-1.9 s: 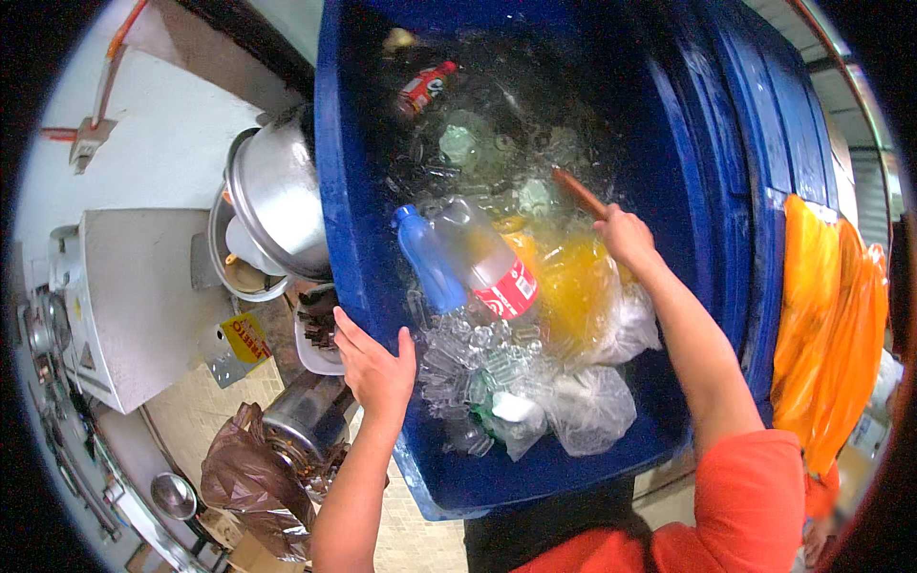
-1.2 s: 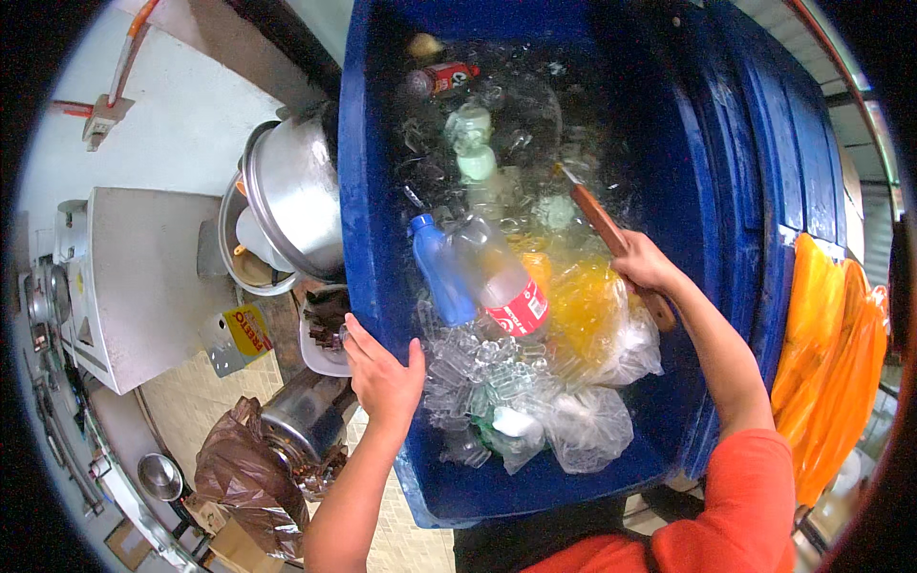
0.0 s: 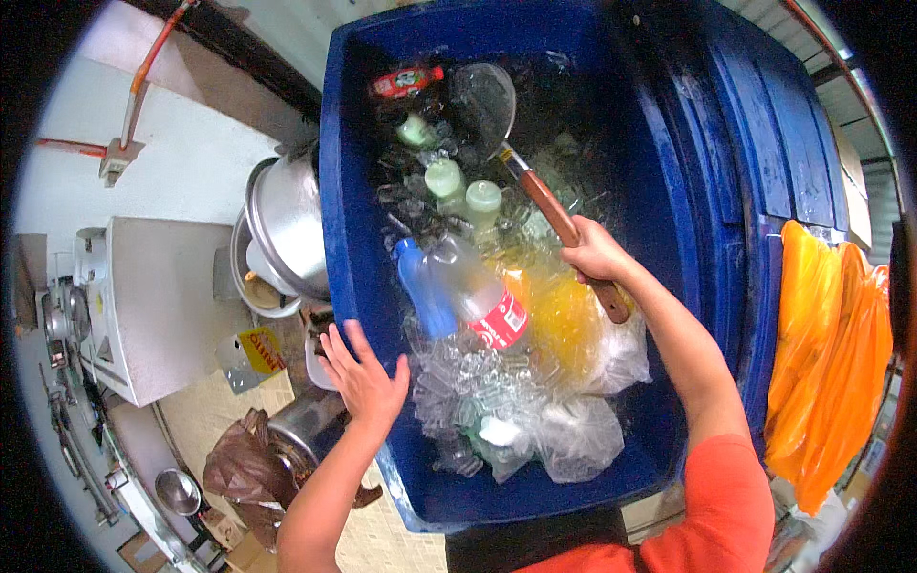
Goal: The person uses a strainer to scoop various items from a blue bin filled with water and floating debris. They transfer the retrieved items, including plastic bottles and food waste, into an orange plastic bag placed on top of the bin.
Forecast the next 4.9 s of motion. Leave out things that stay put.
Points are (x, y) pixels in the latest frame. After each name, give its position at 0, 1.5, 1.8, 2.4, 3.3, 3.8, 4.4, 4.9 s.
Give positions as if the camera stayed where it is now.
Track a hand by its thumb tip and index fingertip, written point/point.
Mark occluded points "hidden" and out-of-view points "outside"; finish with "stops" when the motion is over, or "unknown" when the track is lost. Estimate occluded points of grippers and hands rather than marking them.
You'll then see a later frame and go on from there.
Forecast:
wooden-handled metal strainer: (513, 160) (495, 247) (521, 331) (541, 348) (550, 339) stops
dark drink bottle: hidden (392, 172) (411, 282) (445, 250) (422, 285) (588, 431) (868, 376) (849, 388)
dark drink bottle: hidden (423, 203) (442, 286) (459, 320) (526, 275) (749, 489) (858, 377) (847, 404)
small red-labelled C2 bottle: (405, 83) (398, 166) (413, 257) (458, 314) (476, 270) stops
pale green bottle with black cap: hidden (390, 234) (405, 324) (445, 366) stops
left hand: (397, 360)/(347, 321) (548, 260)/(542, 268) (563, 357)/(552, 355) (452, 264)/(430, 237) (436, 300)/(397, 274) (633, 514)/(653, 513) (846, 394)/(874, 384) (851, 361)/(841, 340)
right hand: (563, 250)/(567, 239) (571, 329)/(579, 309) (585, 409)/(594, 390) (594, 413)/(607, 400) (482, 313)/(477, 294) (727, 496)/(765, 456) (831, 385)/(851, 377) (849, 366)/(844, 366)

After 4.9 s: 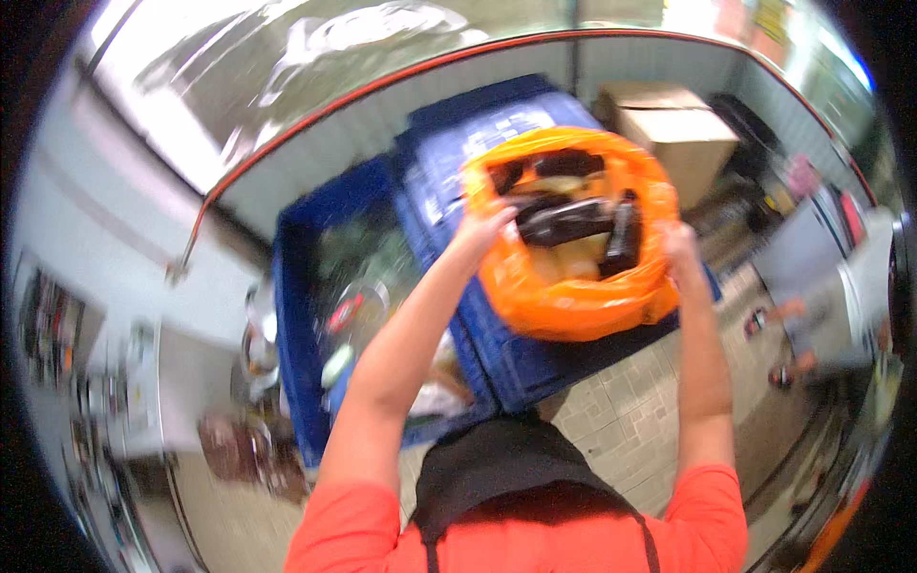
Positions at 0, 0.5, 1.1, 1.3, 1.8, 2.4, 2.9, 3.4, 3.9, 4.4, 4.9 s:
wooden-handled metal strainer: (381, 324) (381, 324) (381, 324) (381, 324) (381, 324) (381, 324) (381, 324) (381, 324) (401, 339) (354, 327) (321, 328)
dark drink bottle: hidden hidden hidden hidden (352, 262) (398, 161) (577, 179) (558, 183) stops
small red-labelled C2 bottle: (344, 314) (344, 314) (344, 314) (344, 314) (344, 314) (344, 314) (344, 314) (344, 314) (344, 314) (361, 288) (397, 257)
left hand: (517, 205)/(512, 207) (464, 259)/(452, 246) (352, 288)/(345, 285) (357, 266)/(356, 259) (355, 270)/(347, 262) (348, 158)/(347, 149) (549, 195)/(539, 176) (365, 374)/(368, 374) (314, 410)/(313, 410) (296, 365)/(289, 362) (301, 362)/(290, 360)
right hand: (658, 221)/(656, 227) (689, 183)/(700, 177) (449, 338)/(445, 313) (455, 342)/(453, 322) (448, 340)/(450, 326) (420, 369)/(423, 363) (482, 417)/(480, 408) (461, 393)/(454, 372) (456, 389)/(462, 375) (415, 380)/(421, 380) (384, 367)/(399, 373)

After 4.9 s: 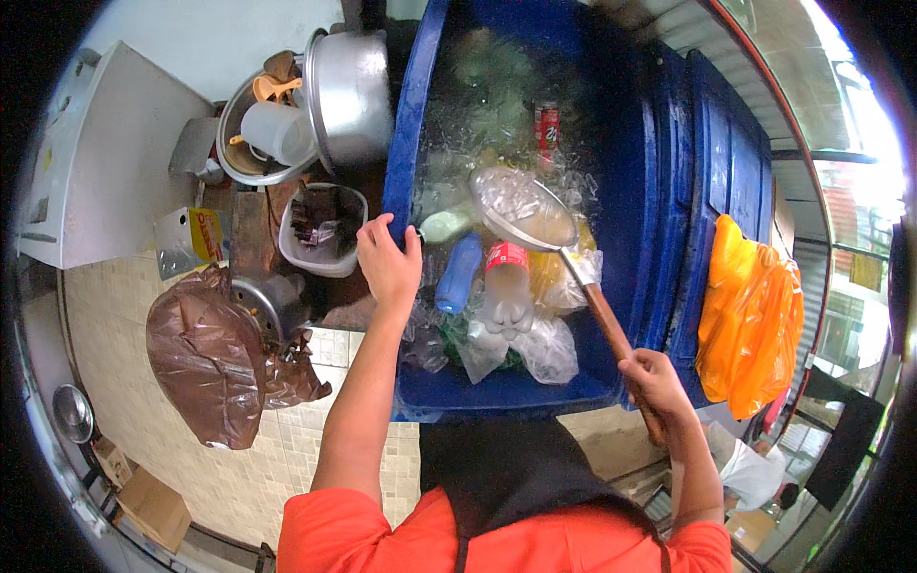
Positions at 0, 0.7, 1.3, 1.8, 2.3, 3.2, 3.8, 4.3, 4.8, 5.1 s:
wooden-handled metal strainer: (570, 262) (623, 169) (530, 138) (542, 144) (565, 253) (538, 321) (538, 318) (536, 319) (536, 311) (540, 285)
left hand: (410, 229)/(388, 216) (409, 228)/(386, 215) (410, 231)/(388, 215) (408, 233)/(384, 210) (397, 227)/(367, 190) (532, 272)/(539, 237) (546, 273)/(553, 242) (553, 275)/(558, 247) (554, 271)/(557, 245) (554, 264)/(554, 239)
right hand: (620, 364)/(623, 372) (659, 307)/(668, 254) (558, 222)/(561, 174) (555, 237)/(565, 192) (557, 354)/(570, 348) (513, 375)/(544, 356) (509, 369)/(545, 345) (509, 363)/(546, 340) (508, 357)/(545, 334) (507, 356)/(540, 335)

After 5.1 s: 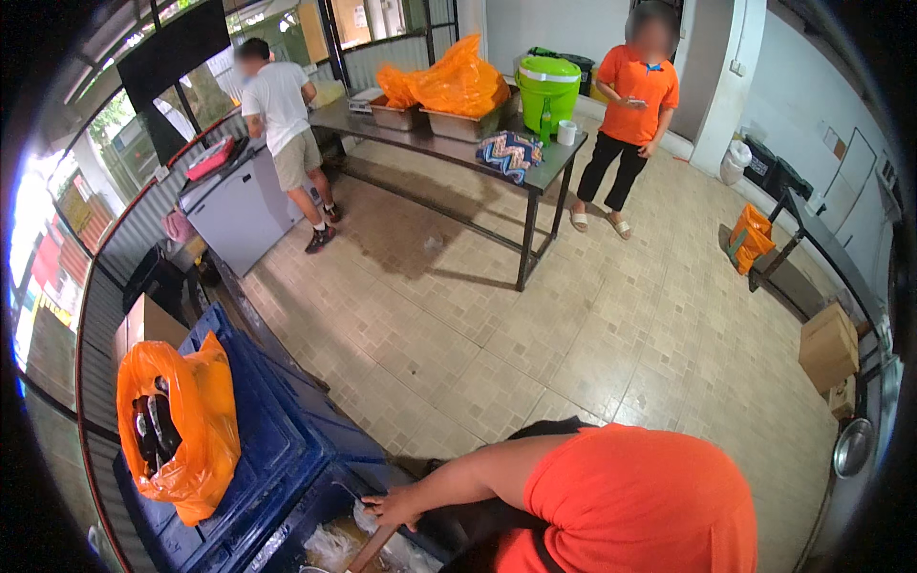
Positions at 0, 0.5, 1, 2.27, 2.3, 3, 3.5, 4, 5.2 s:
wooden-handled metal strainer: (365, 554) (378, 536) (374, 543) outside stops
left hand: outside (345, 568)/outside outside outside stops

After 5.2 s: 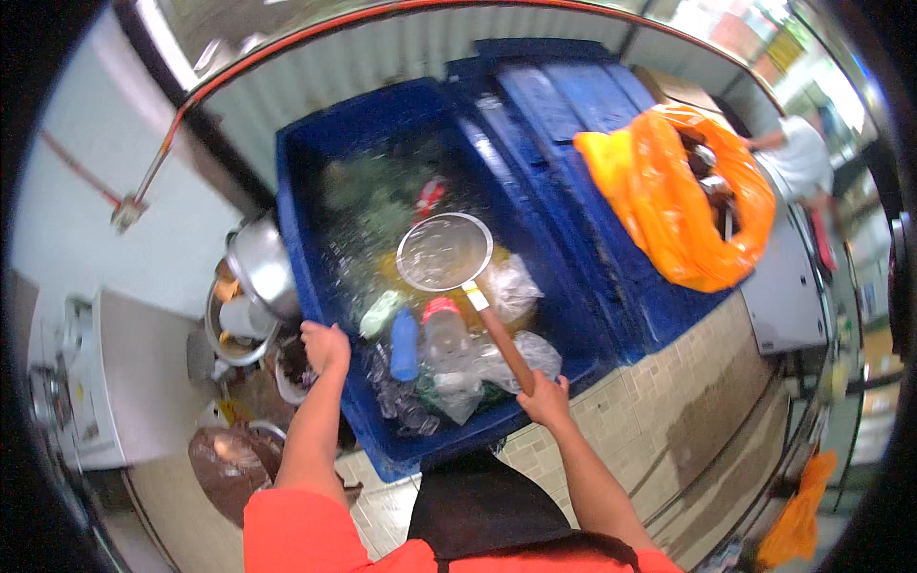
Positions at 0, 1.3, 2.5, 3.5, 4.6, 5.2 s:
wooden-handled metal strainer: (476, 297) (483, 304) (478, 300) (470, 294) (431, 148) (439, 156)
left hand: (333, 327)/(305, 328) (423, 317)/(411, 320) (432, 312)/(422, 313) (337, 327)/(308, 328) (337, 335)/(307, 334) (336, 336)/(306, 335)
right hand: (519, 395)/(532, 381) (505, 382)/(512, 368) (498, 379)/(513, 374) (500, 382)/(502, 373) (461, 202)/(462, 174) (467, 213)/(468, 184)

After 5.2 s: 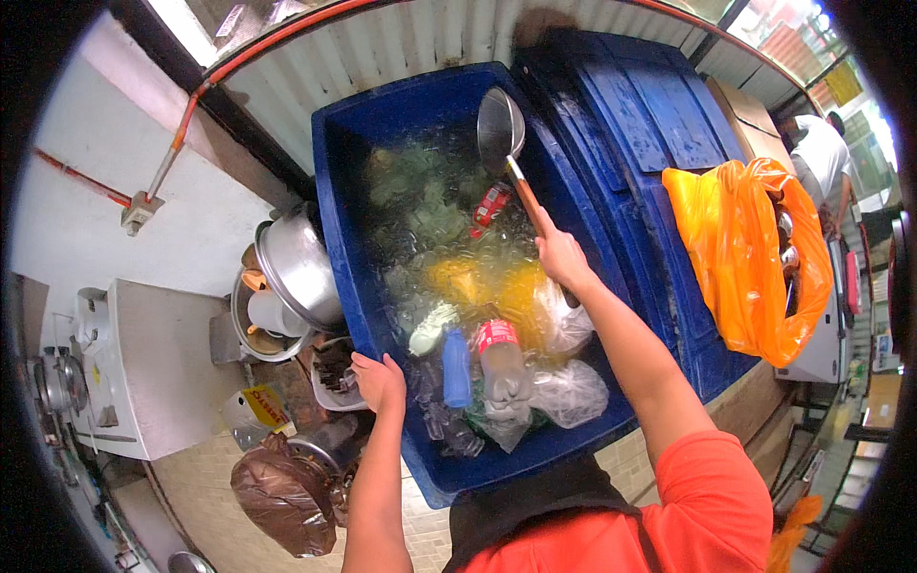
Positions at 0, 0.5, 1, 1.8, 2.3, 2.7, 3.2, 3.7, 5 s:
wooden-handled metal strainer: (514, 169) (517, 219) (469, 182) (473, 181) (495, 182) (496, 173) (478, 152) (468, 150) (461, 190)
right hand: (541, 240)/(544, 206) (552, 260)/(553, 246) (490, 197)/(487, 207) (501, 198)/(500, 199) (491, 228)/(503, 198) (486, 207)/(483, 208) (523, 148)/(531, 145) (489, 137)/(511, 127) (500, 264)/(508, 258)

